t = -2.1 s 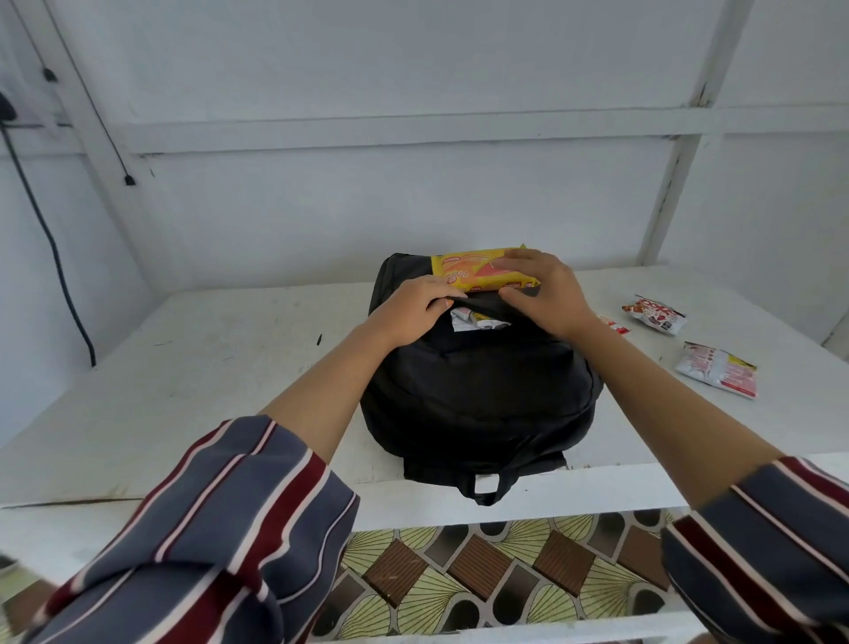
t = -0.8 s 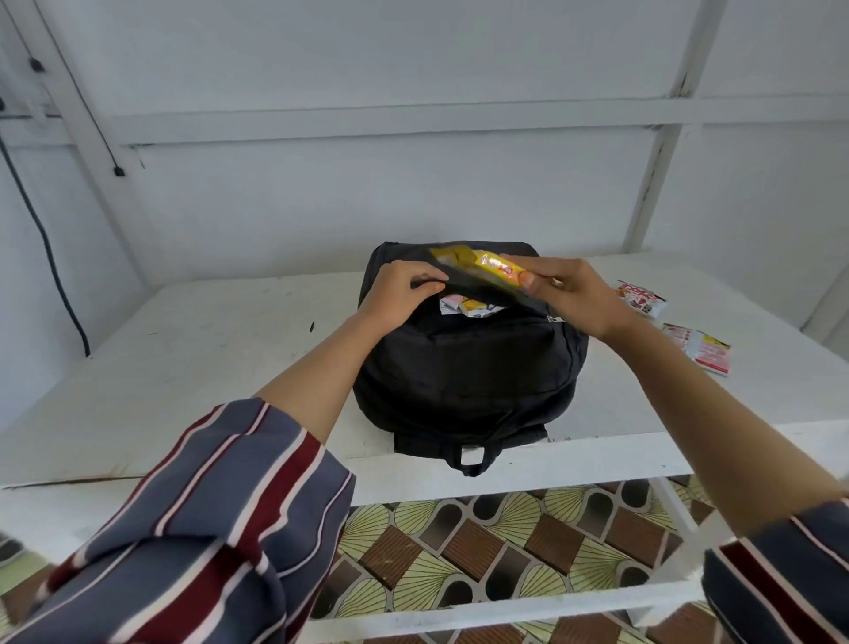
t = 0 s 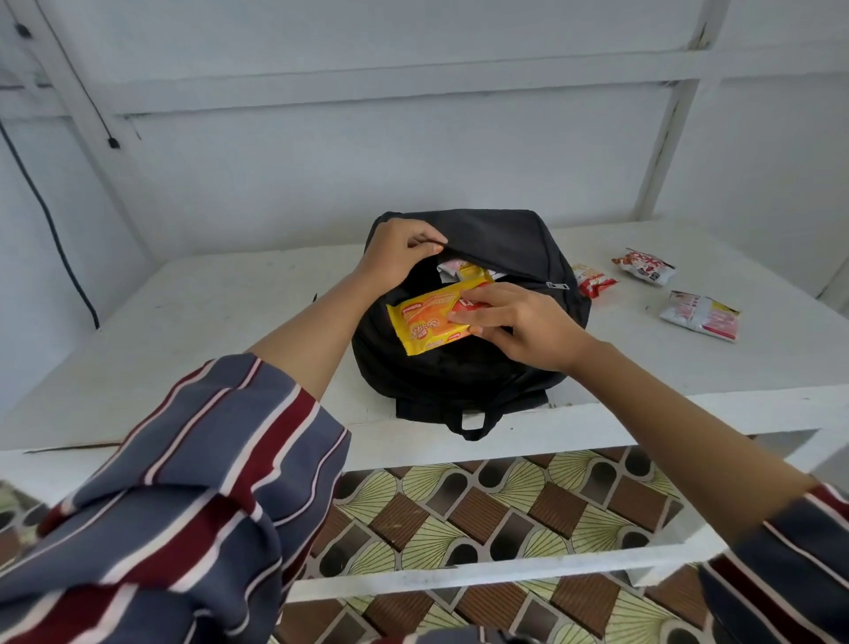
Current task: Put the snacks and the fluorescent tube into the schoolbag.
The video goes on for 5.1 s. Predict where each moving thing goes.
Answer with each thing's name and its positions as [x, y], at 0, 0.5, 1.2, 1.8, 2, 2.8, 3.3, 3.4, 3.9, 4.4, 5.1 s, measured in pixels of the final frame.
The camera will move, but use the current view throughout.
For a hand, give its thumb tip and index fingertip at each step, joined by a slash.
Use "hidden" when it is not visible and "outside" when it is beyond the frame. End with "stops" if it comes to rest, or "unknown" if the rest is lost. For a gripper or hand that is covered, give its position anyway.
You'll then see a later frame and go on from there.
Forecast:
yellow wafer packet: [440, 316] [443, 305] [459, 276] [458, 267] [450, 255] [447, 258] [484, 270] stops
white and pink snack packet: [702, 315] [702, 315] [702, 315] [702, 315] [702, 315] [702, 315] [702, 315] [702, 315] [702, 315] [702, 315] [683, 312]
left hand: [435, 245]/[444, 239] [435, 245]/[441, 241] [438, 242]/[444, 240] [438, 239]/[445, 236] [434, 228]/[442, 225] [438, 237]/[446, 232] [441, 281]/[449, 273] [452, 271]/[444, 279] [528, 231]/[523, 236] [636, 278]/[633, 257] [592, 291]/[608, 274]
right hand: [474, 327]/[453, 319] [472, 316]/[453, 304] [466, 296]/[492, 224] [483, 286]/[478, 230] [479, 261]/[475, 222] [475, 259]/[474, 229] [486, 278]/[481, 236] [486, 278]/[484, 235] [552, 255]/[558, 222] [682, 304]/[681, 268] [676, 330]/[668, 293]

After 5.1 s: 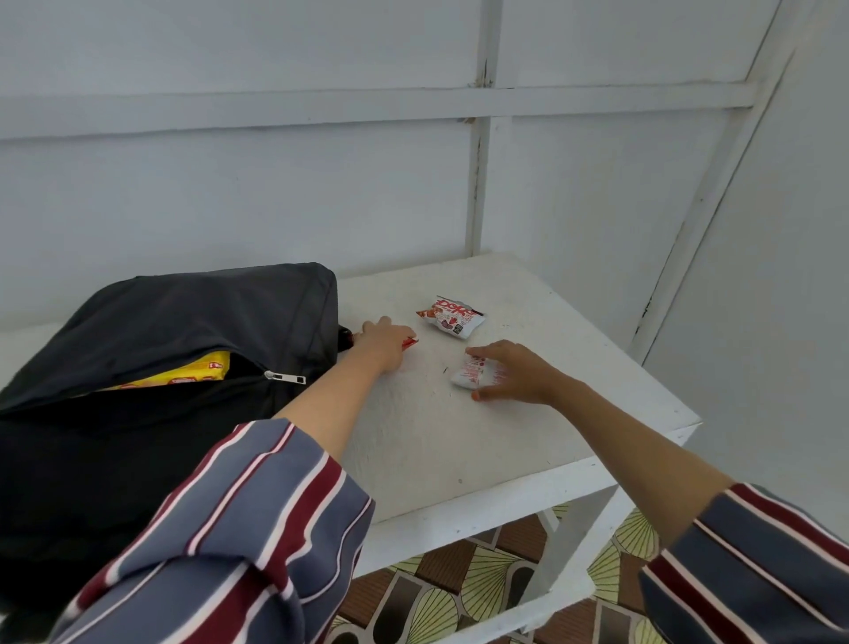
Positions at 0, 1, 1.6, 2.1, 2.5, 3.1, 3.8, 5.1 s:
black backpack: [159, 418] [159, 418] [159, 418] [159, 418] [134, 450] [150, 448] [145, 449] [134, 458]
small red and white snack packet: [402, 344] [378, 278] [103, 302] [46, 350] [42, 340] [67, 320] [68, 320] [51, 317]
white and pink snack packet: [476, 373] [434, 315] [104, 315] [5, 384] outside outside outside outside
left hand: [390, 354]/[411, 329] [368, 289]/[388, 256] [109, 319]/[150, 286] [97, 408]/[115, 358] [45, 353]/[82, 336] [56, 340]/[107, 333] [52, 341]/[106, 328] [67, 360]/[35, 340]
right hand: [471, 395]/[467, 349] [431, 331]/[426, 281] [184, 326]/[183, 260] [143, 376]/[153, 316] [94, 428]/[101, 367] [54, 397]/[71, 379] [127, 367]/[115, 308] [104, 311]/[106, 281]

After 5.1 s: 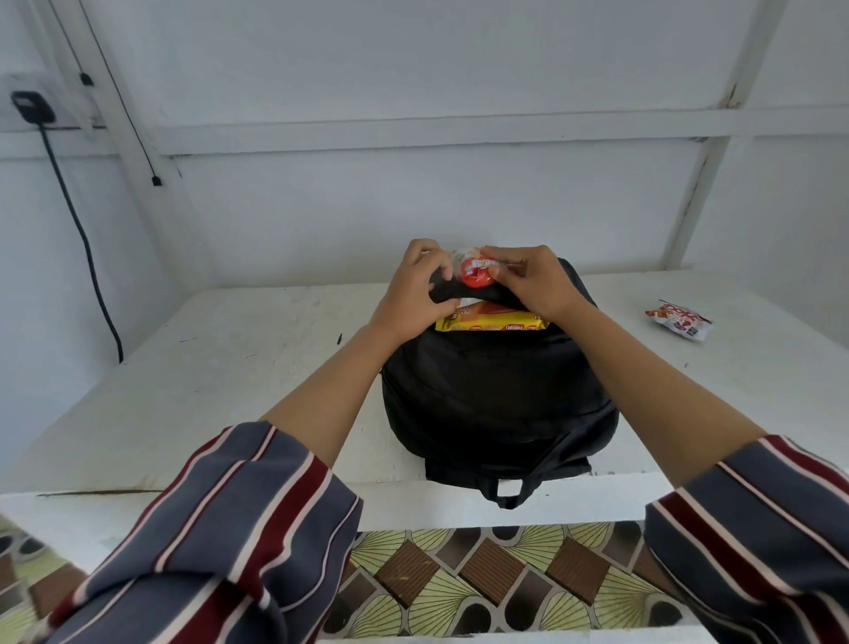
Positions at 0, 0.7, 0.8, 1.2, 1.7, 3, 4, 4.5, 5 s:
black backpack: [499, 376] [504, 371] [503, 371] [498, 371] [501, 372] [500, 373] [500, 373] [488, 351] [488, 351]
small red and white snack packet: [472, 268] [527, 306] [525, 319] [520, 319] [516, 304] hidden hidden hidden hidden
left hand: [457, 300]/[449, 283] [474, 290]/[501, 271] [473, 289]/[501, 268] [472, 292]/[501, 271] [468, 293]/[500, 273] [470, 331]/[492, 296] [535, 300]/[536, 282] [675, 315]/[673, 293] [664, 325]/[677, 304]
right hand: [491, 269]/[484, 250] [568, 311]/[555, 281] [551, 321]/[542, 296] [533, 326]/[533, 305] [530, 319]/[532, 322] [523, 335]/[515, 275] [547, 313]/[552, 269] [689, 331]/[692, 302] [693, 343]/[690, 312]

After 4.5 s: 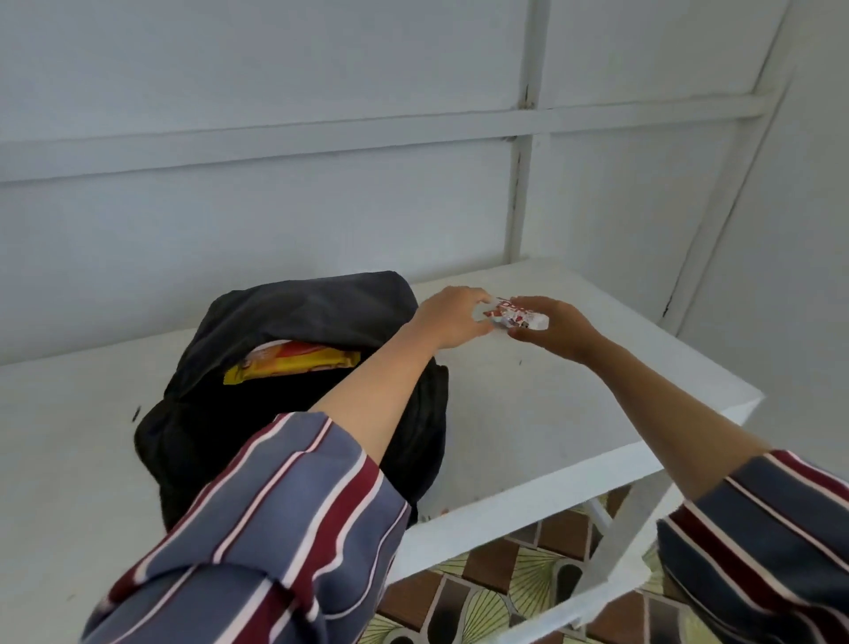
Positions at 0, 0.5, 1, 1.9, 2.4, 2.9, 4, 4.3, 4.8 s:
black backpack: [292, 392] [292, 392] [292, 392] [292, 392] [326, 419] stops
white snack packet with red lettering: [511, 315] [524, 315] [518, 307] [360, 279] [229, 401] [262, 389] [261, 362] [245, 372] [224, 426]
left hand: [492, 321]/[490, 297] [499, 324]/[509, 300] [489, 320]/[504, 304] [352, 298]/[354, 245] [266, 360]/[273, 327] [255, 333]/[277, 302] [293, 330]/[295, 286] [296, 337]/[306, 301] [290, 360]/[311, 332]
right hand: [510, 332]/[512, 302] [527, 336]/[522, 306] [522, 320]/[509, 306] [392, 284]/[379, 259] [304, 385]/[295, 350] [333, 379]/[325, 364] [342, 322]/[338, 292] [335, 333]/[333, 291] [348, 360]/[329, 329]

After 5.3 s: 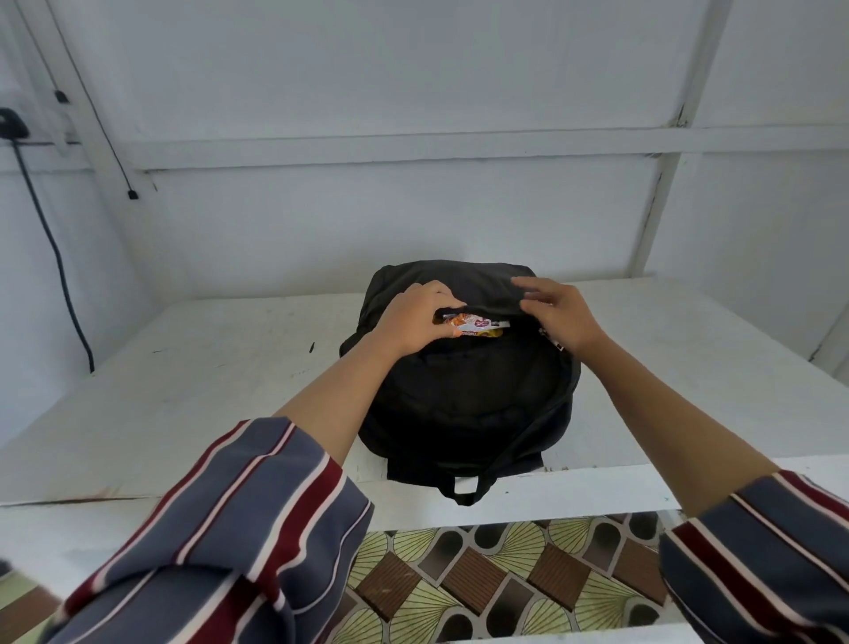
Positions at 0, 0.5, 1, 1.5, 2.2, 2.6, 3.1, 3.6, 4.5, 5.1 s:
left hand: [459, 327]/[462, 301] [502, 326]/[504, 297] [551, 339]/[543, 316] [547, 320]/[530, 328] [518, 306]/[503, 317] [442, 315]/[429, 327] [409, 324]/[401, 334] [368, 326]/[362, 319] [554, 372]/[552, 345] [543, 372]/[546, 346]
right hand: [523, 302]/[512, 278] [540, 342]/[541, 333] [546, 331]/[555, 339] [559, 329]/[541, 325] [542, 328]/[541, 316] [503, 327]/[503, 302] [459, 336]/[456, 330] [465, 332]/[458, 314] [576, 367]/[570, 348] [588, 379]/[586, 365]

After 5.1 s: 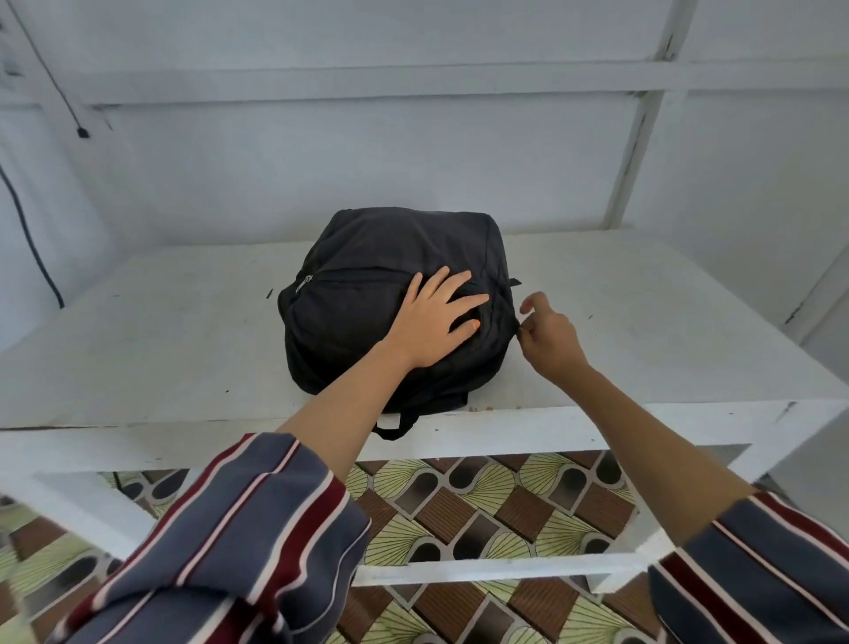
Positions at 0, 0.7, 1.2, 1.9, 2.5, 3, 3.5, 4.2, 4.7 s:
black backpack: [399, 315] [378, 320] [382, 317] [388, 314] [385, 315] [370, 316] [365, 319] [379, 312] [382, 312]
left hand: [474, 317]/[483, 291] [440, 368]/[458, 337] [449, 370]/[449, 364] [403, 376]/[390, 390] [352, 385]/[341, 396] [343, 384]/[328, 393] [269, 367]/[266, 373] [263, 348]/[262, 352] [263, 321]/[265, 323]
right hand: [525, 325]/[525, 312] [460, 390]/[461, 380] [476, 371]/[467, 349] [459, 365]/[461, 355] [365, 383]/[362, 369] [360, 383]/[368, 366] [351, 383]/[357, 352] [325, 374]/[322, 369] [286, 351]/[285, 318]

